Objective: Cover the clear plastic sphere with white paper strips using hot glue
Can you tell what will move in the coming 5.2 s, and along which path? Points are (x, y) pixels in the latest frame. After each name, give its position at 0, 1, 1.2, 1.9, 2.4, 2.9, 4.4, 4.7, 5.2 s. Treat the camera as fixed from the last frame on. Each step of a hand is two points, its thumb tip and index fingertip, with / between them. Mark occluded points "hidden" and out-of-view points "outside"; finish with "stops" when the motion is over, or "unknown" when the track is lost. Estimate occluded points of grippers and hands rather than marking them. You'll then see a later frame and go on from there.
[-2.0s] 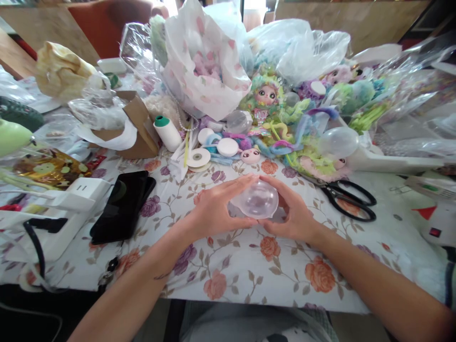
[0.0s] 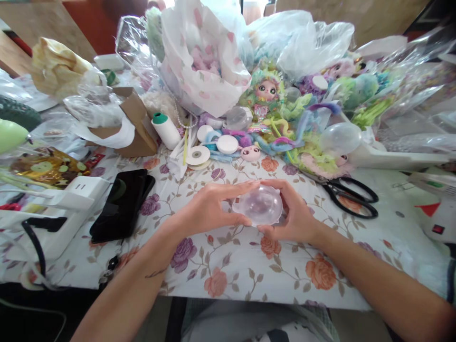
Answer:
clear plastic sphere with white strip: (261, 204) (274, 183) (273, 181) (267, 187) (267, 189) (272, 178) (282, 172) (281, 172) (272, 184)
left hand: (250, 225)/(260, 183) (250, 194)/(244, 178) (247, 194)/(250, 196) (258, 206)/(265, 209) (251, 202)/(254, 209) (240, 182)/(225, 203) (217, 162)/(210, 190) (223, 173)/(217, 166) (227, 170)/(223, 190)
right hand: (257, 228)/(261, 185) (260, 202)/(277, 167) (258, 199)/(278, 166) (256, 205)/(273, 169) (256, 209)/(271, 170) (264, 189)/(276, 166) (280, 176)/(284, 162) (277, 175)/(284, 165) (259, 202)/(279, 164)

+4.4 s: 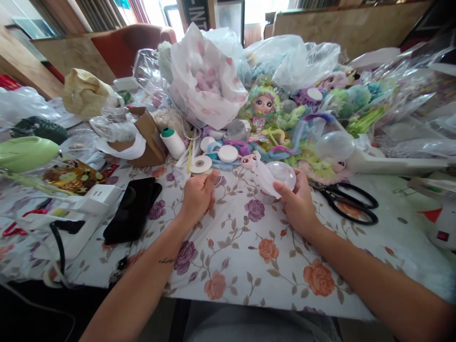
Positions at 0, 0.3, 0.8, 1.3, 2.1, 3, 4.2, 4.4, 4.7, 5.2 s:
clear plastic sphere with white strip: (278, 179) (276, 179) (267, 190) (263, 197) (256, 212) (260, 199) (258, 203) (257, 204) (257, 201) (265, 187)
left hand: (217, 170)/(210, 196) (223, 180)/(217, 174) (225, 177)/(222, 196) (251, 221)/(242, 165) (247, 233)/(246, 197) (244, 198)/(239, 197) (239, 185)/(236, 194) (242, 186)/(238, 193) (207, 165)/(210, 183) (242, 195)/(239, 205)
right hand: (275, 183)/(280, 170) (272, 181)/(280, 172) (256, 207)/(273, 172) (254, 216)/(269, 178) (257, 238)/(255, 192) (260, 211)/(259, 186) (257, 222)/(259, 187) (255, 225)/(257, 187) (250, 223)/(259, 183) (253, 207)/(271, 171)

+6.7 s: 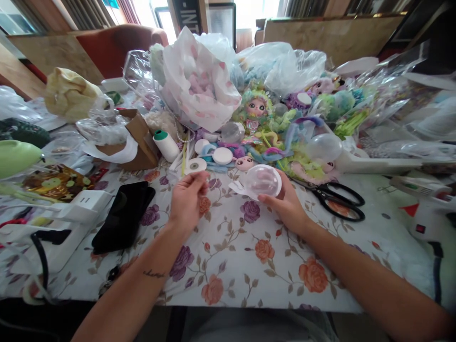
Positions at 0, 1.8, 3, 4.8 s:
clear plastic sphere with white strip: (263, 182) (216, 178) (211, 170) (215, 174)
black-handled scissors: (332, 197) (327, 192) (255, 225) (253, 228)
left hand: (209, 171)/(206, 176) (221, 183)/(213, 161) (213, 173)/(207, 159) (220, 179)/(211, 163)
right hand: (257, 194)/(263, 171) (329, 195)/(312, 208) (262, 223)/(257, 248) (256, 231)/(260, 258)

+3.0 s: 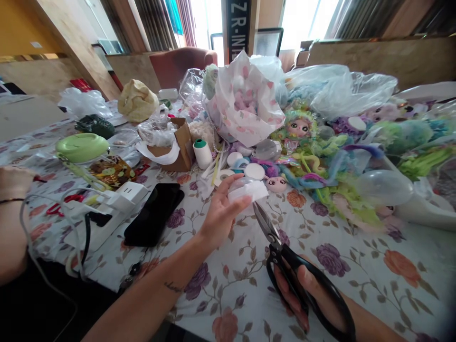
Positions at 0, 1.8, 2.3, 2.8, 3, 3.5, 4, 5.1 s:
left hand: (250, 194)/(244, 176) (258, 202)/(248, 181) (258, 203)/(248, 183) (256, 201)/(245, 181) (256, 201)/(245, 181) (257, 203)/(246, 181) stops
right hand: (299, 265)/(285, 292) (294, 277)/(289, 308) (295, 278)/(299, 311) (293, 274)/(297, 311) (291, 275)/(298, 309) (291, 280)/(293, 307) (292, 279)/(297, 314) (287, 277)/(296, 312)

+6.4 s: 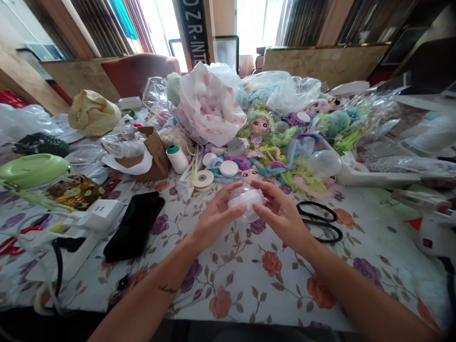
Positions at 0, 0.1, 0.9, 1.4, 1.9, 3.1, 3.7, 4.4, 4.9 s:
clear plastic sphere with white strip: (246, 202) (247, 201) (249, 204) (251, 209) (250, 207) (257, 205) (256, 206) (257, 205) (248, 211)
left hand: (246, 204)/(244, 183) (248, 206)/(245, 184) (250, 209)/(247, 189) (247, 201)/(248, 193) (243, 197)/(246, 191) (236, 202)/(242, 200) (238, 205)/(244, 205) (237, 202)/(240, 205) (251, 208)/(250, 194)
right hand: (252, 202)/(249, 182) (252, 204)/(250, 185) (251, 206)/(249, 188) (252, 202)/(246, 191) (253, 202)/(248, 188) (249, 218)/(256, 185) (249, 217)/(254, 188) (253, 210)/(255, 189) (252, 229)/(249, 189)

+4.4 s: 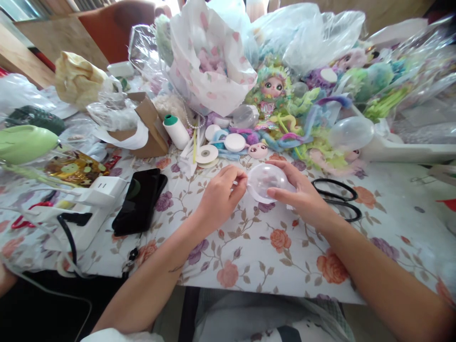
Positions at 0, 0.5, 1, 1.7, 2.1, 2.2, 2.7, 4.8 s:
clear plastic sphere with white strip: (267, 182) (258, 189) (248, 175) (249, 172) (249, 173) (248, 173) (250, 175) (234, 172)
white hot glue gun with red trigger: (452, 195) (452, 195) (452, 195) (452, 195) (452, 195) (452, 195) (452, 195) outside
left hand: (245, 180)/(248, 183) (262, 186)/(260, 171) (248, 177)/(253, 163) (247, 174)/(247, 155) (248, 173)/(249, 154) (249, 173)/(248, 155) (251, 176)/(253, 168) (236, 163)/(232, 157)
right hand: (264, 188)/(265, 165) (262, 208)/(260, 164) (277, 177)/(292, 149) (268, 189)/(268, 193) (269, 190)/(267, 193) (267, 191)/(265, 195) (267, 181)/(275, 177) (423, 192)/outside

